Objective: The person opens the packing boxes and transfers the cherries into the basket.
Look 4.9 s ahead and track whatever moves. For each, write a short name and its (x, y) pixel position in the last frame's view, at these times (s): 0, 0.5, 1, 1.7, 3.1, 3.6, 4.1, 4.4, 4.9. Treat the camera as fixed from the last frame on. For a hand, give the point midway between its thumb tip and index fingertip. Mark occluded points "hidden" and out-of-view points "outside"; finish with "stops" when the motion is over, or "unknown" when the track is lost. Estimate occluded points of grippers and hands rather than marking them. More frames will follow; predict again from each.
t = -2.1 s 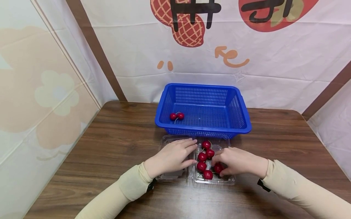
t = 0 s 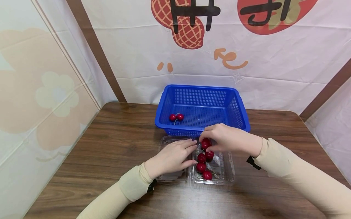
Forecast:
red cherry with stem: (206, 144) (201, 134) (198, 127) (198, 118) (194, 106) (193, 105) (191, 107) (191, 109) (190, 112)
right hand: (196, 146) (192, 138) (188, 130) (188, 121) (184, 109) (184, 107) (183, 108) (183, 110) (181, 112)

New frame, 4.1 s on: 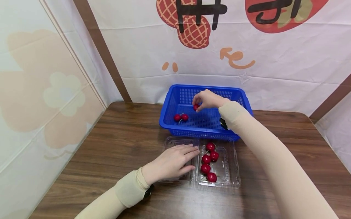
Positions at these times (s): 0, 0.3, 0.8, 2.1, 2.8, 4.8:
red cherry with stem: (196, 108) (196, 109) (195, 112) (193, 116) stops
right hand: (188, 109) (187, 110) (186, 112) (185, 117) stops

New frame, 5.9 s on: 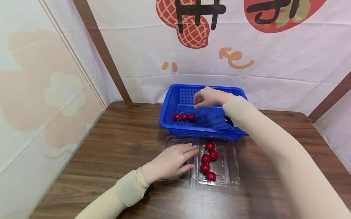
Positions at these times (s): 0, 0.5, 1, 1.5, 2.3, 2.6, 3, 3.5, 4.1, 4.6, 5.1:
right hand: (187, 107) (192, 105) (196, 114) (202, 124) (209, 136) (210, 141) (209, 149) (209, 152) (207, 155) stops

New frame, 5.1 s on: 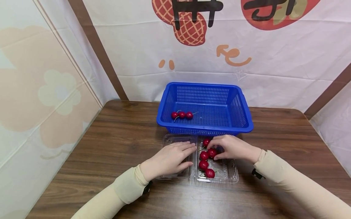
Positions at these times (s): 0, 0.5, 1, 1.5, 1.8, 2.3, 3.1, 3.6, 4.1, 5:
red cherry with stem: (212, 154) (212, 154) (212, 153) (212, 153) (213, 151) (213, 147) (216, 140) (215, 138) (210, 136) (208, 121)
right hand: (203, 154) (203, 154) (202, 154) (203, 153) (204, 152) (205, 149) (207, 142) (207, 140) (202, 137) (199, 123)

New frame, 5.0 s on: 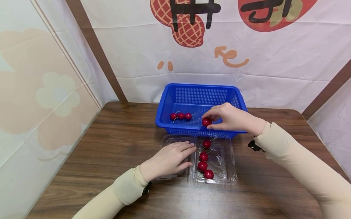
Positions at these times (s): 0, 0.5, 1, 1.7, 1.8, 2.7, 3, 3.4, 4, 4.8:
red cherry with stem: (207, 122) (202, 114) (198, 111) (197, 108) (197, 107) (196, 108) (196, 110) (198, 112) (197, 113) (195, 115)
right hand: (198, 124) (194, 116) (189, 113) (189, 110) (189, 109) (188, 109) (188, 111) (190, 113) (189, 114) (187, 116)

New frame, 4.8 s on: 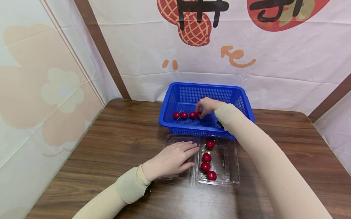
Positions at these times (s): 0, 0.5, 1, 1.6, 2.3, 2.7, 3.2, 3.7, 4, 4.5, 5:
right hand: (191, 115) (191, 116) (191, 116) (191, 114) (195, 105) (199, 101) (199, 104) (200, 117) (203, 122) (209, 128) (214, 136)

